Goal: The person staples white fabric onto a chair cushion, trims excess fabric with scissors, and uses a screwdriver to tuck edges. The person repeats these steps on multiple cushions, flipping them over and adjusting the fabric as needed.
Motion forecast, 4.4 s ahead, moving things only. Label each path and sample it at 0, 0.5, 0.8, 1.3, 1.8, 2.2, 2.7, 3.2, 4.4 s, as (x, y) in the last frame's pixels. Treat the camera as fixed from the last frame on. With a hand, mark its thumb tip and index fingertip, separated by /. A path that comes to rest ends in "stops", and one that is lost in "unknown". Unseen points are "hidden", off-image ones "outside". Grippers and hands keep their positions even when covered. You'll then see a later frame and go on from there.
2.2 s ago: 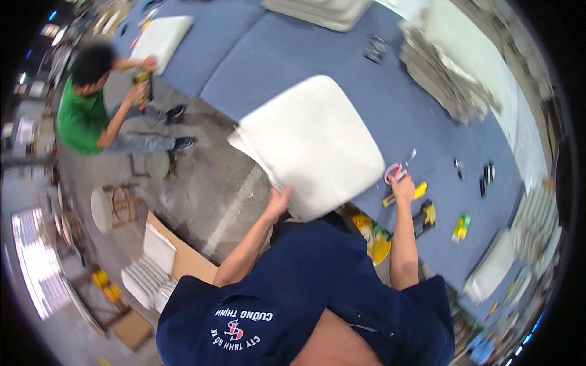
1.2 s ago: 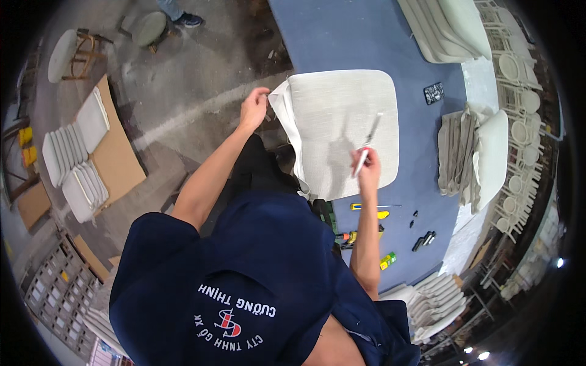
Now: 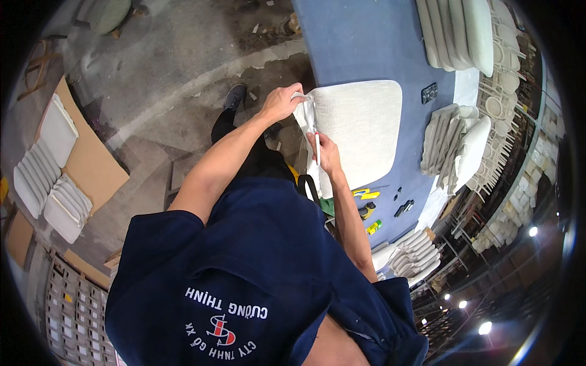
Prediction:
white fabric-covered seat cushion: (352, 135) (352, 134) (352, 133) (347, 135) (343, 124) (345, 131) (352, 137) (350, 140) (352, 143)
red and white scissors: (317, 137) (312, 134) (311, 132) (320, 169) (342, 188) (354, 217) (353, 206) (287, 161) (283, 164)
left hand: (304, 98)/(299, 94) (303, 98)/(297, 95) (304, 99)/(297, 96) (308, 101)/(305, 88) (303, 88)/(299, 82) (293, 83)/(289, 73) (290, 104)/(285, 108) (292, 122)/(289, 122) (283, 112)/(279, 115)
right hand: (308, 133)/(312, 145) (305, 131)/(314, 141) (304, 127)/(312, 138) (315, 163)/(317, 171) (350, 188)/(339, 184) (362, 208)/(353, 203) (355, 201)/(346, 202) (282, 159)/(276, 168) (279, 163)/(273, 169)

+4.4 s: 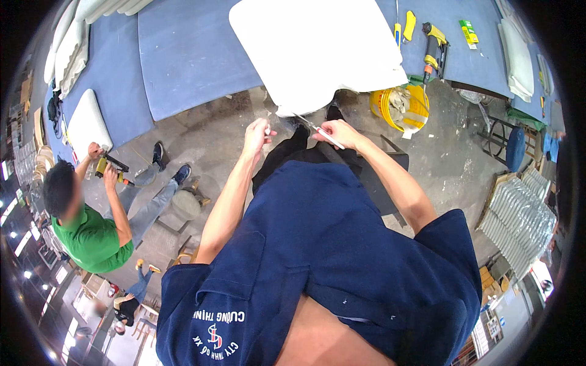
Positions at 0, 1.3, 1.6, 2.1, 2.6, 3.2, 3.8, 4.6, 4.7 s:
white fabric-covered seat cushion: (316, 46) (313, 52) (319, 45) (319, 45) (323, 33) (311, 36) stops
red and white scissors: (320, 131) (301, 139) (306, 140) (368, 144) (384, 152) (379, 112) (370, 109) (370, 118) (368, 114)
small white fabric scrap: hidden hidden (279, 147) (390, 109) hidden hidden hidden hidden hidden
left hand: (265, 122)/(267, 126) (282, 127)/(286, 134) (280, 148)/(282, 153) (394, 116)/(382, 118) (397, 72)/(382, 82) (372, 74)/(368, 79) (372, 81)/(364, 88) stops
right hand: (313, 137)/(324, 141) (293, 142)/(301, 147) (301, 144)/(309, 145) (365, 144)/(369, 151) (381, 151)/(379, 158) (383, 107)/(365, 121) (373, 103)/(357, 116) (372, 116)/(355, 125) (371, 112)/(354, 121)

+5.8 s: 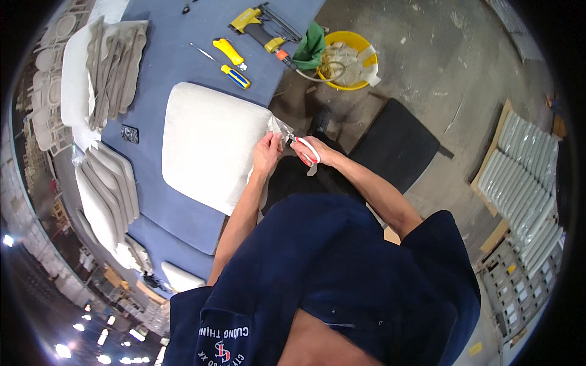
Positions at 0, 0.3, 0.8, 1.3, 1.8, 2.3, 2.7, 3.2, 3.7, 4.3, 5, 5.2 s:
white fabric-covered seat cushion: (216, 146) (217, 144) (227, 153) stops
red and white scissors: (299, 144) (312, 114) (330, 107) (312, 114) (311, 118) (309, 125) (308, 126) (310, 126) (305, 119) (306, 121) stops
left hand: (279, 133)/(279, 145) (283, 132)/(286, 145) (285, 150)/(286, 151) (284, 139)/(287, 141) (285, 139)/(286, 140) (282, 143)/(289, 142) (282, 143)/(291, 145) (282, 143)/(292, 146) (287, 141)/(289, 139) (289, 139)/(289, 136) (290, 137)/(291, 135) (292, 140)/(294, 137)
right hand: (291, 143)/(304, 158) (311, 119)/(326, 125) (339, 111)/(347, 98) (323, 115)/(330, 103) (321, 120)/(329, 109) (318, 125)/(326, 115) (315, 124)/(327, 116) (315, 126)/(330, 116) (314, 118)/(314, 107) stops

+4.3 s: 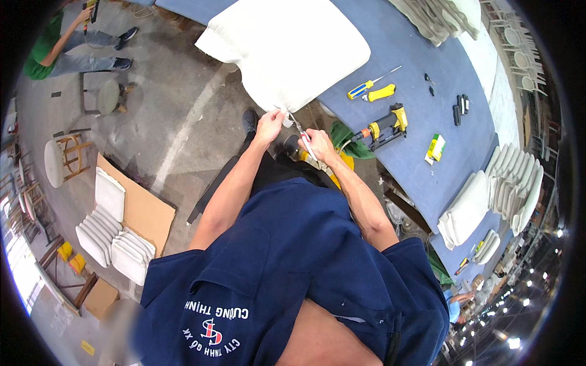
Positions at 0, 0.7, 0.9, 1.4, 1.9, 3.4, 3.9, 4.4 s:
white fabric-covered seat cushion: (286, 50) (284, 50) (282, 49) (284, 52) (284, 52) outside outside outside
red and white scissors: (303, 136) (302, 134) (303, 135) (304, 135) (328, 149) (420, 137) stops
left hand: (283, 113)/(282, 113) (282, 114)/(281, 113) (279, 115)/(279, 116) (281, 117)/(279, 119) (275, 112)/(276, 115) (345, 2)/(352, 7) outside (376, 2)/(401, 2)
right hand: (300, 141)/(308, 141) (301, 138)/(309, 141) (300, 140)/(309, 143) (298, 138)/(309, 140) (319, 151)/(327, 160) (334, 26)/(365, 16) (358, 8)/(373, 6) (380, 19)/(398, 18)

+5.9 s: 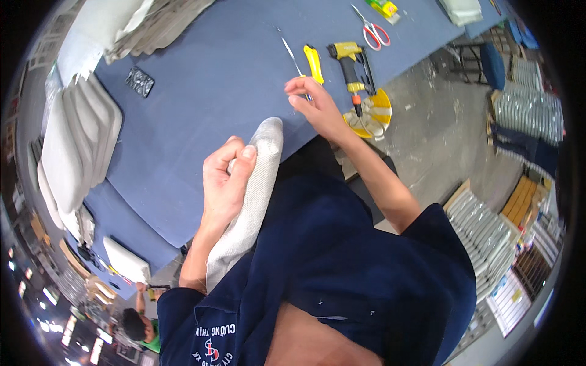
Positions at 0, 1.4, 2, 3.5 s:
white fabric-covered seat cushion: (245, 201) (212, 208) (221, 207) (225, 186)
yellow and blue screwdriver: (299, 75) (230, 104) (205, 149) (283, 83)
left hand: (251, 149)/(242, 170) (188, 132)/(199, 147) (198, 130)/(207, 146) (251, 132)/(252, 134)
right hand: (293, 98)/(294, 88) (245, 96)/(242, 68) (211, 160)/(189, 142) (232, 127)/(226, 131)

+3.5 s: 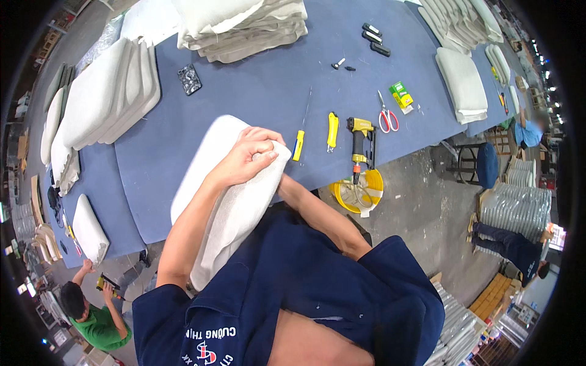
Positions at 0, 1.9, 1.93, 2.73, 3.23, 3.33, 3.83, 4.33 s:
white fabric-covered seat cushion: (229, 197) (207, 179) (207, 179) (214, 179) (220, 143) (206, 161) (174, 185) (161, 189)
yellow and black pneumatic staple gun: (361, 144) (281, 173) (284, 171) (356, 133) stops
left hand: (272, 156)/(271, 160) (272, 162)/(272, 162) (271, 160)/(271, 159) (204, 227)/(188, 224) (198, 200)/(168, 188) (201, 198)/(171, 187) (184, 199)/(158, 192) (159, 192)/(154, 192)
right hand: (252, 154)/(244, 156) (286, 183)/(291, 176) (286, 181)/(292, 173) (260, 142)/(264, 128) (289, 46)/(292, 45) (255, 84)/(261, 56) (159, 190)/(159, 179) (154, 190)/(145, 195)

